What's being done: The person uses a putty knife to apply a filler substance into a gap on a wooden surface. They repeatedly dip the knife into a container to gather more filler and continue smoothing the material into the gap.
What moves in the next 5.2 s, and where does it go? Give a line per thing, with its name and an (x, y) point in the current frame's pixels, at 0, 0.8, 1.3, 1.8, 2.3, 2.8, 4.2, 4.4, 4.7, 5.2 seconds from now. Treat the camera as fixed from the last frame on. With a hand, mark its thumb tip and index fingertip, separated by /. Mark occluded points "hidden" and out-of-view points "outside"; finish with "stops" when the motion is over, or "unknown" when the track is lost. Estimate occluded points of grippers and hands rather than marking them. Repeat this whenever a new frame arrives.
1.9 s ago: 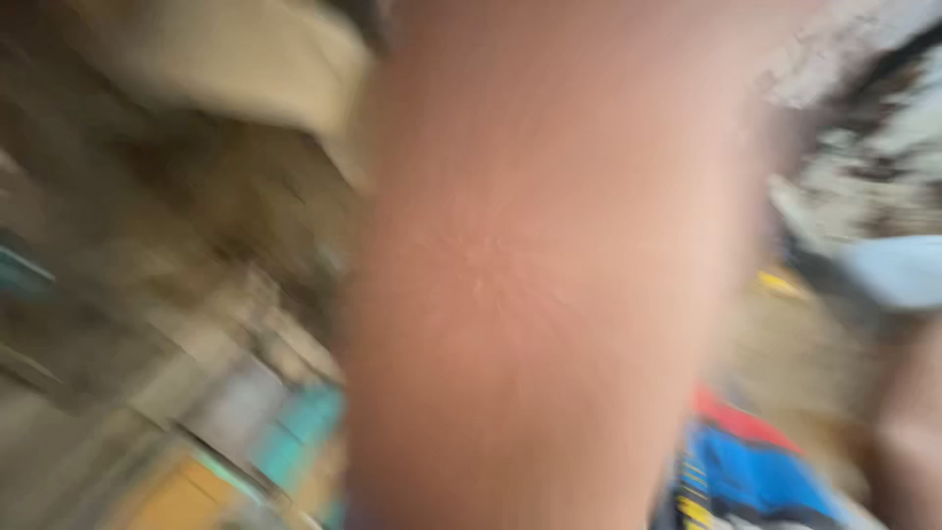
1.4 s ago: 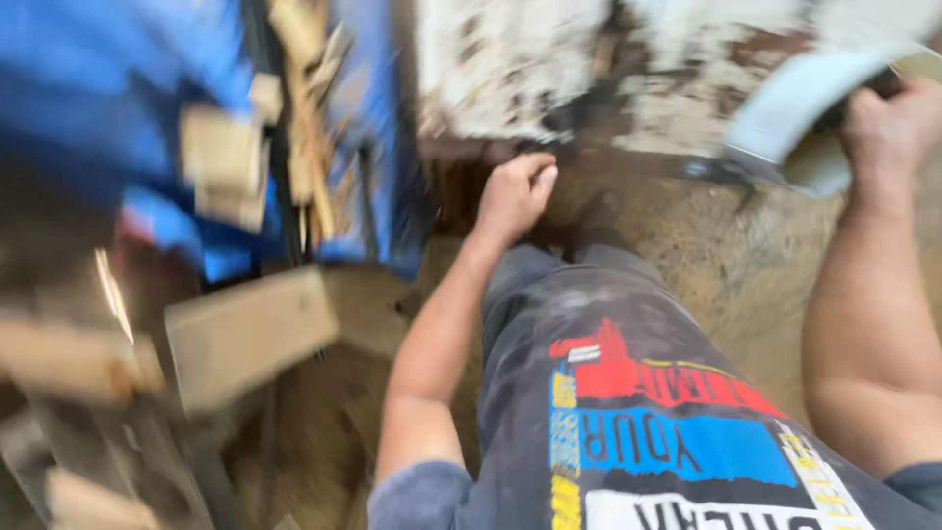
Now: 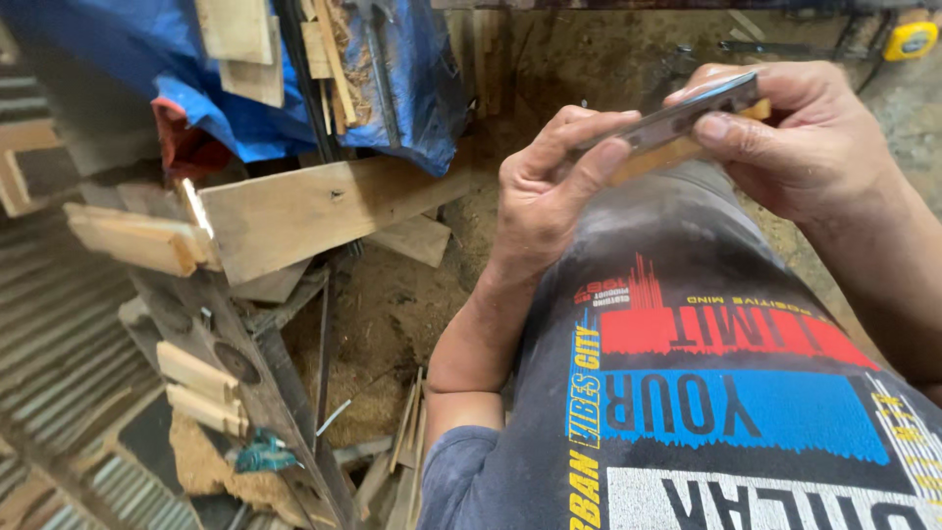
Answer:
slotted metal blade: (670, 121) (632, 202) (641, 217) (656, 221) (661, 210) (671, 217) (657, 134) (650, 122) (654, 116) (680, 73)
small yellow wooden strip: (680, 149) (645, 223) (660, 233) (681, 245) (686, 222) (701, 216) hidden hidden hidden (658, 56)
left hand: (617, 154)/(629, 133) (578, 224)/(603, 200) (587, 237)/(610, 219) (611, 242)/(629, 219) (631, 252)/(643, 237) (648, 267)/(670, 250) (625, 145)/(621, 118) (620, 131)/(616, 101) (627, 115)/(621, 90) (665, 89)/(674, 78)
right hand: (713, 131)/(694, 107) (677, 209)/(665, 169) (687, 223)/(680, 197) (707, 233)/(702, 187) (707, 216)/(691, 160) (694, 213)/(680, 157) unknown

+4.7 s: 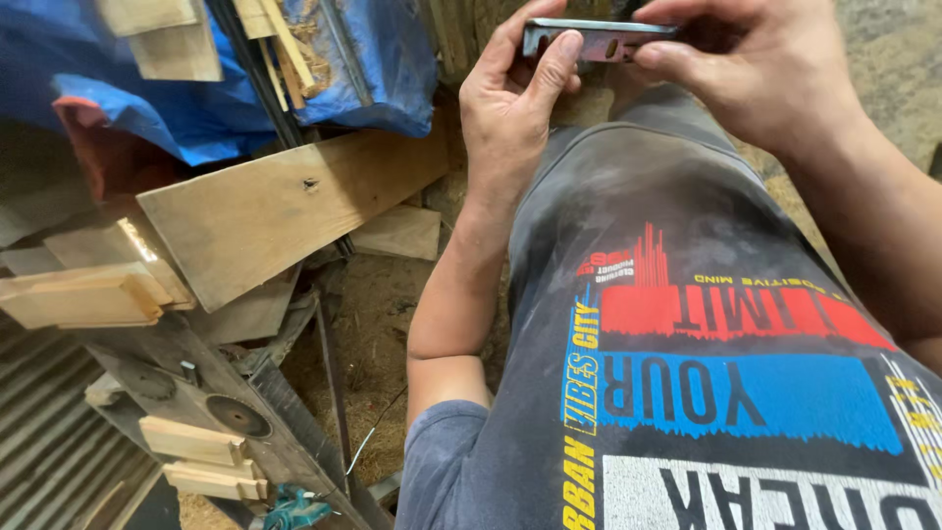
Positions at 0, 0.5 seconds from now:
slotted metal blade: (601, 40) outside
left hand: (567, 45)/(554, 13) (607, 3)/outside
right hand: (647, 60)/(644, 30) (651, 23)/(651, 2)

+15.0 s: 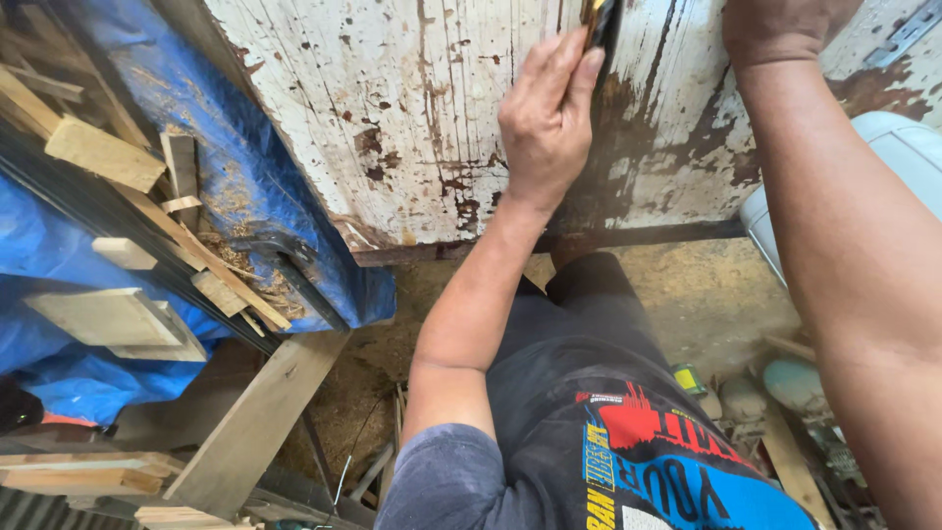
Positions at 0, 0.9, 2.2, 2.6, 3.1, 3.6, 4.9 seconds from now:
slotted metal blade: (606, 26) outside hidden hidden (875, 353) outside outside
small yellow wooden strip: (592, 12) hidden hidden hidden hidden outside outside
left hand: (598, 58)/(593, 29) outside (834, 242)/(815, 227) (840, 220)/(821, 201) (873, 363)/(873, 340) outside outside

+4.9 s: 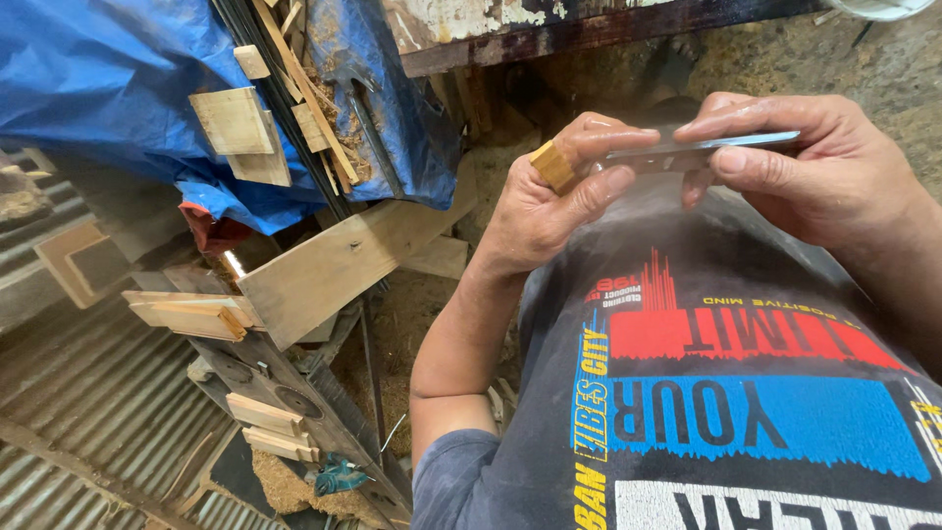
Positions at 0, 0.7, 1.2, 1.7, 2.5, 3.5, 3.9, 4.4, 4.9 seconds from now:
slotted metal blade: (695, 149) (697, 168) (694, 142) (713, 144) (688, 123) (736, 79) (738, 76) (702, 78) (700, 28)
small yellow wooden strip: (552, 165) (544, 172) (539, 178) (549, 190) (654, 284) (550, 128) (549, 83) (668, 66) hidden
left hand: (626, 182)/(643, 154) (621, 190)/(622, 182) (617, 181)/(618, 166) (626, 193)/(627, 181) (676, 208)/(679, 185) (610, 145)/(605, 82) (569, 101)/(566, 73) (668, 77)/(662, 36) (694, 93)/(687, 32)
right hand: (728, 164)/(693, 147) (718, 187)/(659, 164) (731, 158)/(704, 140) (770, 147)/(746, 125) (747, 121)/(689, 38) (771, 65)/(770, 49) (765, 64)/(768, 40) (706, 90)/(717, 53) (696, 61)/(718, 29)

